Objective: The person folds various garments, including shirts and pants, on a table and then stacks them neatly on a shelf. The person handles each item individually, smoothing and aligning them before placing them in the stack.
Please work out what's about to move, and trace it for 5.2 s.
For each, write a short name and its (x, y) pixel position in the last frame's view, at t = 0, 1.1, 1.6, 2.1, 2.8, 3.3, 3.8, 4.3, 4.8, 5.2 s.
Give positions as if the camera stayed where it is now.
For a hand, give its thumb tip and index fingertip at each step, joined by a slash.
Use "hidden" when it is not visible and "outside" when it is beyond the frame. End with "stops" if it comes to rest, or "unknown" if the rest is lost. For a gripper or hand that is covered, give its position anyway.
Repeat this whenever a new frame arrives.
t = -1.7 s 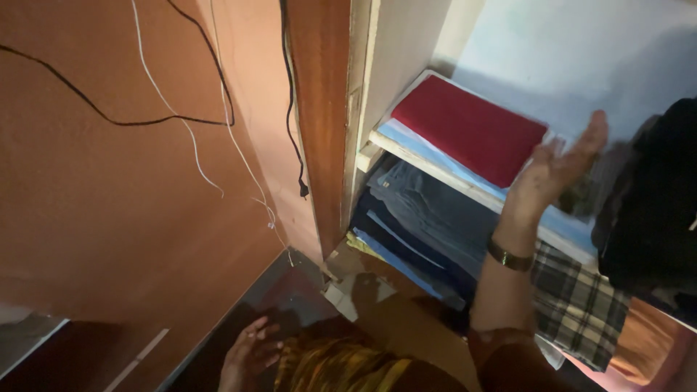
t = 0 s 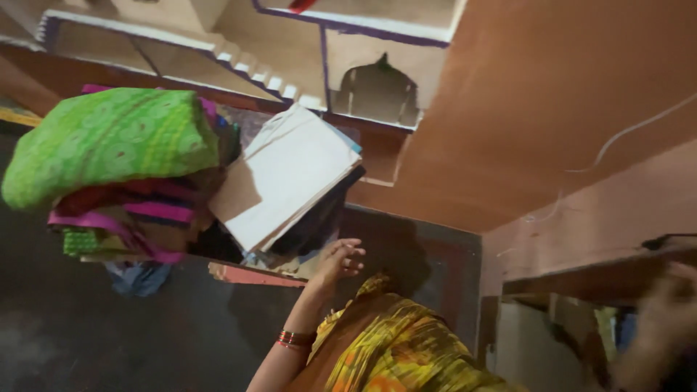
folded off-white pants: (285, 177) (285, 177) (285, 177) (350, 194) (367, 199) (358, 190) (358, 190) (358, 190) (358, 190) (345, 198)
left hand: (351, 247)/(358, 243) (270, 288)/(275, 277) (289, 286)/(284, 280) (311, 294)/(305, 289) (339, 289)/(329, 288) (347, 228)/(334, 214) (353, 230)/(322, 220) (321, 239)/(283, 247) (306, 279)/(289, 284) (317, 281)/(302, 283)
right hand: (651, 274)/(652, 272) (437, 197)/(436, 190) (404, 179)/(399, 165) (399, 184)/(397, 168) (426, 182)/(414, 161) (366, 225)/(352, 209) (350, 202)/(338, 177) (362, 182)/(362, 155) (404, 179)/(401, 169) (415, 183)/(409, 165)

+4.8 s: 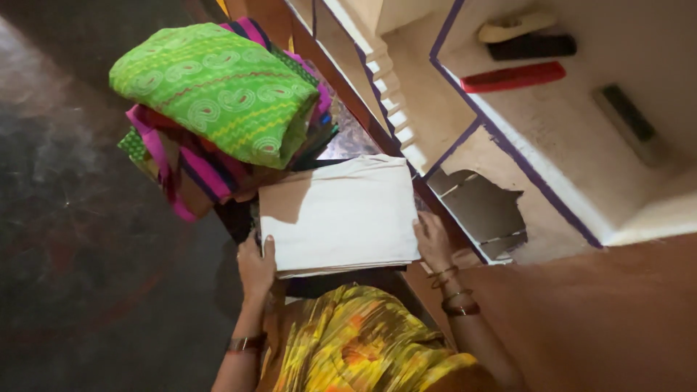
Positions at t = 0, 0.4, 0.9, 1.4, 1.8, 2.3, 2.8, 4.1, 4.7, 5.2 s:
folded off-white pants: (339, 217) (338, 218) (328, 223) (328, 229) (387, 249) (369, 235) (354, 231) stops
left hand: (270, 238)/(255, 231) (277, 248)/(265, 239) (309, 254)/(294, 235) (331, 277)/(331, 239) (306, 257)/(301, 239) (291, 196)/(280, 189) (340, 234)/(329, 212) (354, 246)/(331, 213) (373, 251)/(365, 220) (354, 248)/(343, 212)
right hand: (415, 222)/(419, 211) (421, 234)/(429, 214) (424, 236)/(412, 201) (398, 216)/(402, 207) (444, 231)/(467, 223) (440, 192)/(439, 189) (381, 229)/(380, 209) (421, 228)/(428, 215) (425, 231)/(425, 209) (365, 249)/(372, 218)

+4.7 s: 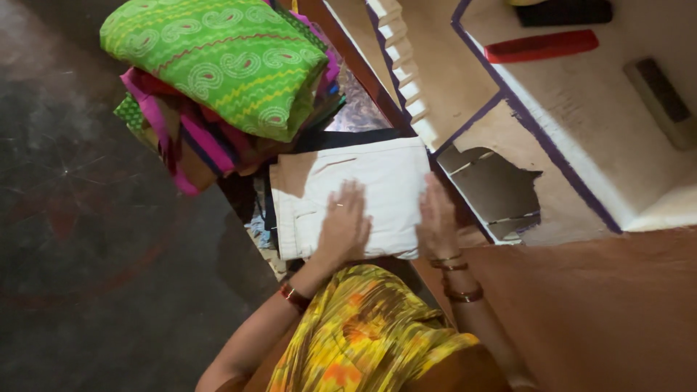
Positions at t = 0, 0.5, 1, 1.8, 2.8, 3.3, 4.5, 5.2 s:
left hand: (369, 217)/(361, 186) (350, 214)/(340, 177) (316, 191)/(296, 159) (323, 191)/(318, 165) (357, 193)/(351, 162) (343, 186)/(329, 158) (340, 187)/(326, 158) (302, 195)/(285, 168)
right hand: (423, 198)/(424, 175) (361, 215)/(369, 184) (387, 195)/(399, 165) (428, 234)/(432, 225) (395, 215)/(392, 200) (349, 195)/(360, 161) (400, 206)/(416, 186) (382, 203)/(389, 175)

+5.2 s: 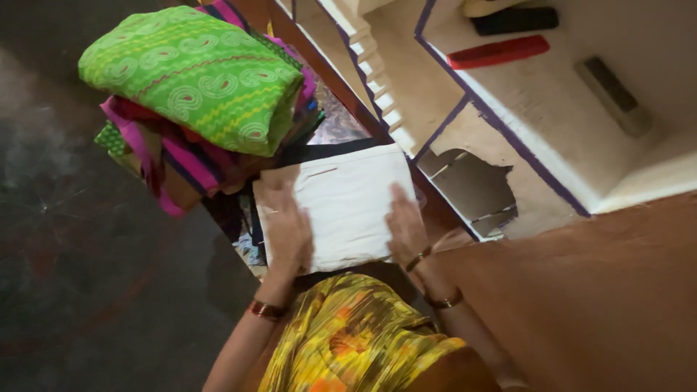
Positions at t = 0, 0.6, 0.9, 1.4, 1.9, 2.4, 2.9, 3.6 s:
folded off-white pants: (338, 210) (338, 210) (338, 210) (338, 210) (338, 210) (348, 207) (349, 182) (311, 244)
left hand: (306, 210)/(289, 184) (336, 220)/(319, 191) (336, 219)/(317, 190) (333, 217)/(316, 189) (335, 218)/(318, 190) (332, 219)/(318, 192) (299, 211)/(315, 229) (305, 224)/(325, 228)
right hand: (384, 216)/(390, 189) (344, 205)/(348, 174) (373, 192)/(382, 164) (398, 192)/(422, 172) (404, 196)/(410, 183) (399, 203)/(399, 180) (403, 188)/(405, 170) (372, 290)/(362, 292)

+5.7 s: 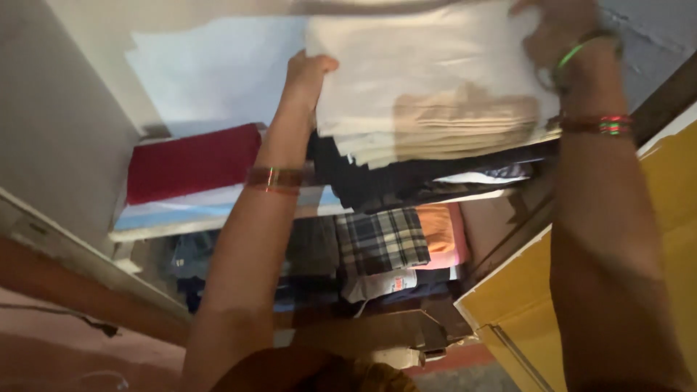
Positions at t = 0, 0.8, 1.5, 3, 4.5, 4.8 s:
folded off-white pants: (430, 71) (435, 56) (449, 56) stops
left hand: (337, 55)/(337, 42) (391, 44)/(374, 26) (345, 29)/(352, 24) (399, 181)/(392, 124) (362, 187)/(341, 139) (352, 204)/(330, 155)
right hand: (529, 26)/(513, 16) (445, 44)/(451, 18) (446, 38)/(454, 21) (519, 95)/(527, 71) (468, 134)/(479, 87) (426, 130)/(437, 83)

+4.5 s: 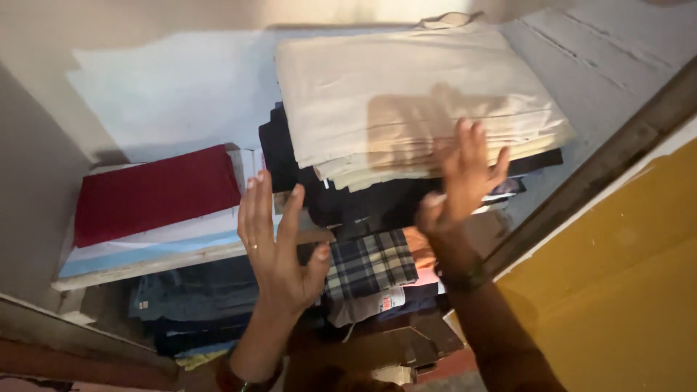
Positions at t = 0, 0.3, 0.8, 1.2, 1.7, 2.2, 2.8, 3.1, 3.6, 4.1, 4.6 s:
left hand: (321, 241)/(296, 188) (310, 264)/(284, 208) (287, 308)/(254, 254) (254, 378)/(206, 347) outside outside outside outside outside outside outside
right hand: (431, 174)/(439, 122) (389, 167)/(397, 116) (392, 156)/(395, 114) (311, 302)/(300, 286) outside outside outside outside outside outside outside

